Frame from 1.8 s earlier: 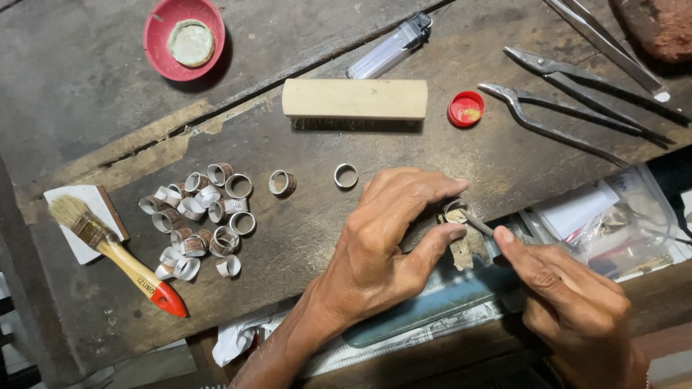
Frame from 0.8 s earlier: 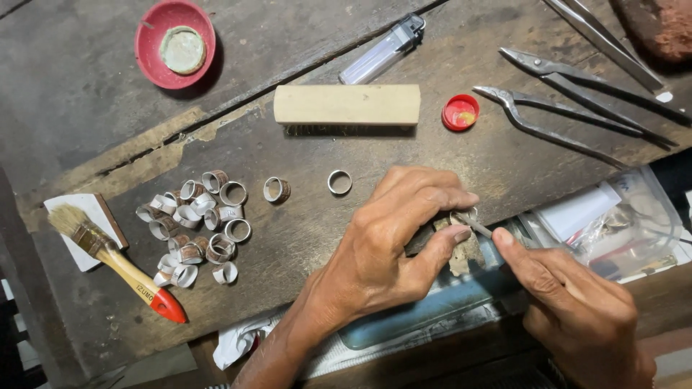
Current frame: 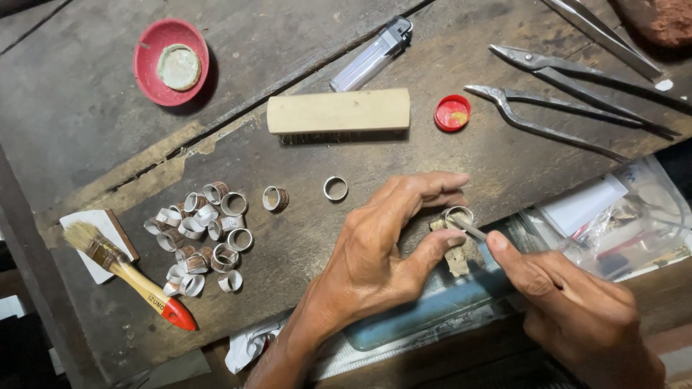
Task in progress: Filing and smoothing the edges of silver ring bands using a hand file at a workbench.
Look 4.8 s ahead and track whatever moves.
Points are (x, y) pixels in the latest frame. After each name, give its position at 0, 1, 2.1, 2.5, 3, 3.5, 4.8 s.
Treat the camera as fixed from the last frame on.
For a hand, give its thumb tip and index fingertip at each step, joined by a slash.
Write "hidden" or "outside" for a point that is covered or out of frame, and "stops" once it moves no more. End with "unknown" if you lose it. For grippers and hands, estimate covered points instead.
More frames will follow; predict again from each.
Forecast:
slim metal hand file: (478, 233) (485, 234) (470, 219) (487, 230) (471, 215) (484, 225) (472, 216)
left hand: (459, 231)/(462, 181) (456, 230)/(454, 194) (458, 232)/(448, 186) stops
right hand: (551, 285)/(496, 243) (561, 280)/(505, 243) (536, 249)/(493, 222) (563, 262)/(509, 236) (527, 250)/(492, 220) (550, 259)/(505, 228) (514, 256)/(490, 219)

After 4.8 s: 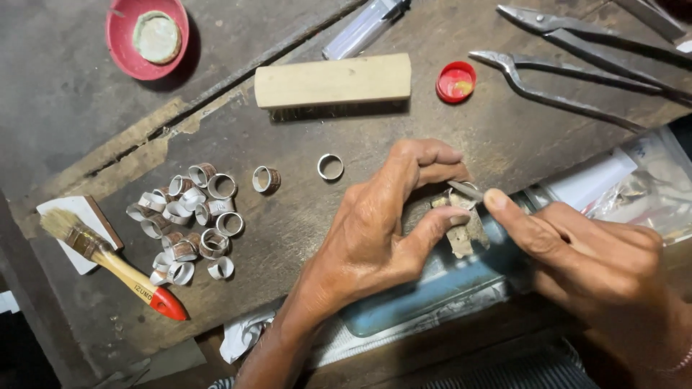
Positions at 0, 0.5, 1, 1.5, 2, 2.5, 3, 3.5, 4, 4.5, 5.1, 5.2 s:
slim metal hand file: (475, 194) (486, 212) (477, 199) (488, 210) (488, 213) (479, 198) (482, 205) (487, 216) (482, 209) (479, 198) (491, 225) (485, 215)
left hand: (461, 210)/(453, 159) (458, 212)/(448, 161) (462, 216)/(450, 164) (459, 214)/(451, 163) (460, 217)/(448, 165) (464, 216)/(453, 165) (464, 216)/(453, 168) (465, 215)/(451, 163) (472, 220)/(454, 161) (479, 219)/(459, 158) stops
right hand: (519, 235)/(494, 197) (556, 255)/(508, 217) (526, 238)/(494, 204) (561, 258)/(509, 217) (561, 258)/(509, 225) (522, 241)/(497, 203) (539, 249)/(503, 216) (563, 260)/(508, 229) (548, 255)/(500, 225) (549, 242)/(501, 207) (555, 263)/(512, 239) (554, 250)/(505, 228)

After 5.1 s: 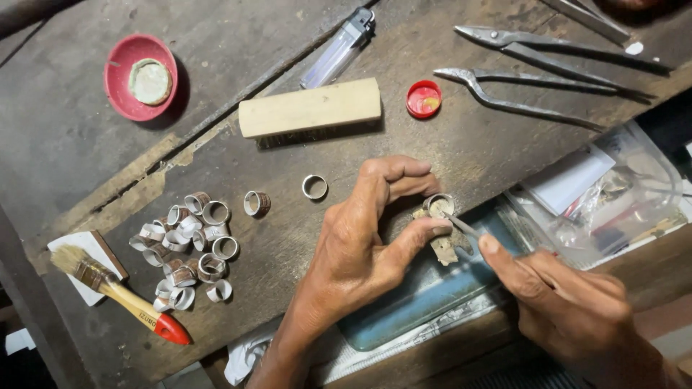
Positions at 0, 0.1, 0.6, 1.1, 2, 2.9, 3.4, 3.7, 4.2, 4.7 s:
slim metal hand file: (467, 230) (461, 222) (466, 226) (462, 213) (468, 220) (459, 220) (451, 214) (449, 211) (451, 215) (464, 215)
left hand: (447, 228)/(421, 172) (446, 229)/(421, 173) (446, 227)/(422, 170) (446, 227)/(422, 170) (441, 223)/(420, 170) (436, 224)/(418, 171) (431, 226)/(422, 174) (433, 223)/(422, 171) stops
right hand: (531, 263)/(487, 242) (530, 251)/(480, 232) (536, 254)/(485, 237) (530, 249)/(482, 224) (539, 243)/(486, 227) (530, 255)/(476, 233) (508, 246)/(469, 226) (502, 249)/(467, 223) (519, 249)/(469, 228) (515, 246)/(483, 226)

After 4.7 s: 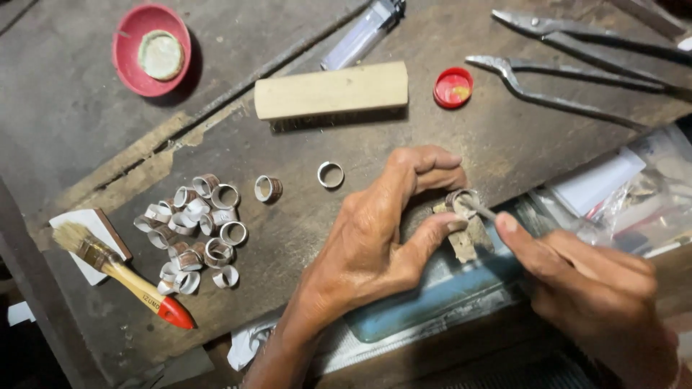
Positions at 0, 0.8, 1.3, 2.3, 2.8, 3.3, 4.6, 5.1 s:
silver ring band: (463, 203) (470, 245) (429, 283) (410, 277) (411, 276) (418, 285) (427, 276) (433, 284)
slim metal hand file: (486, 212) (509, 229) (454, 268) (518, 232) (505, 239) (467, 252) (444, 266) (445, 267)
left hand: (458, 216)/(452, 165) (466, 285)/(461, 216) (424, 315)/(421, 288) (407, 292)/(395, 248) (411, 291)/(399, 251) (421, 302)/(413, 266) (425, 305)/(411, 269) (418, 298)/(415, 270)
right hand: (537, 247)/(506, 225) (499, 250)/(503, 238) (449, 282)/(454, 265) (503, 246)/(505, 233) (497, 250)/(495, 234) (466, 263)/(469, 246) (453, 284)/(452, 259) (455, 284)/(455, 262)

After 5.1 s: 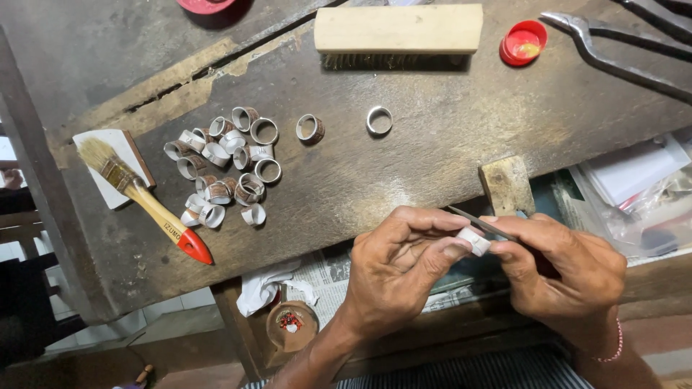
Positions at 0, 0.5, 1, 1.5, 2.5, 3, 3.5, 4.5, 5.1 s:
silver ring band: (474, 241) (488, 249) (488, 255) (479, 246) (478, 245) (478, 245) (478, 246) (471, 244) (472, 251)
slim metal hand file: (487, 227) (497, 218) (501, 206) (500, 204) (498, 204) (496, 204) (495, 204) (482, 238) (479, 235)
left hand: (461, 250)/(459, 224) (479, 274)/(472, 249) (482, 275)/(485, 238) (475, 266)/(475, 230) (478, 269)/(474, 228) (478, 267)/(470, 230) (479, 270)/(471, 231) (460, 259)/(449, 236) (473, 280)/(460, 235)
right hand: (496, 244)/(495, 224) (509, 233)/(507, 217) (515, 228)/(516, 210) (516, 225)/(515, 210) (512, 225)/(513, 210) (512, 225)/(513, 210) (510, 229)/(513, 209) (495, 256)/(497, 235) (497, 252)/(496, 233)

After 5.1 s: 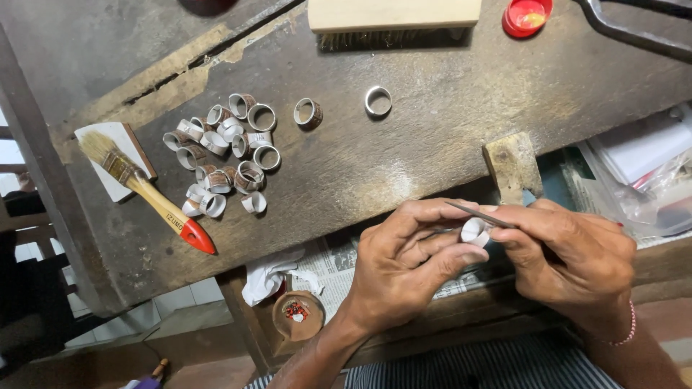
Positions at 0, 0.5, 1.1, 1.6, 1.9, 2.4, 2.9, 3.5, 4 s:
silver ring band: (476, 232) (464, 222) (463, 223) (463, 224) (463, 224) (465, 229) (437, 228) (413, 203) (407, 194)
slim metal hand file: (483, 216) (496, 197) (491, 196) (487, 197) (484, 197) (483, 197) (481, 202) (462, 200) (431, 202)
left hand: (477, 261)/(463, 215) (467, 243)/(452, 204) (465, 244)/(453, 207) (467, 243)/(456, 211) (471, 250)/(456, 210) (474, 253)/(459, 213) (437, 232)/(436, 216) (405, 208)/(410, 186) (415, 200)/(397, 171)
right hand: (502, 233)/(501, 213) (514, 214)/(513, 194) (511, 213)/(512, 194) (506, 213)/(507, 196) (504, 216)/(504, 196) (503, 215)/(502, 197) (505, 221)/(503, 195) (488, 231)/(487, 203) (482, 235)/(454, 211)

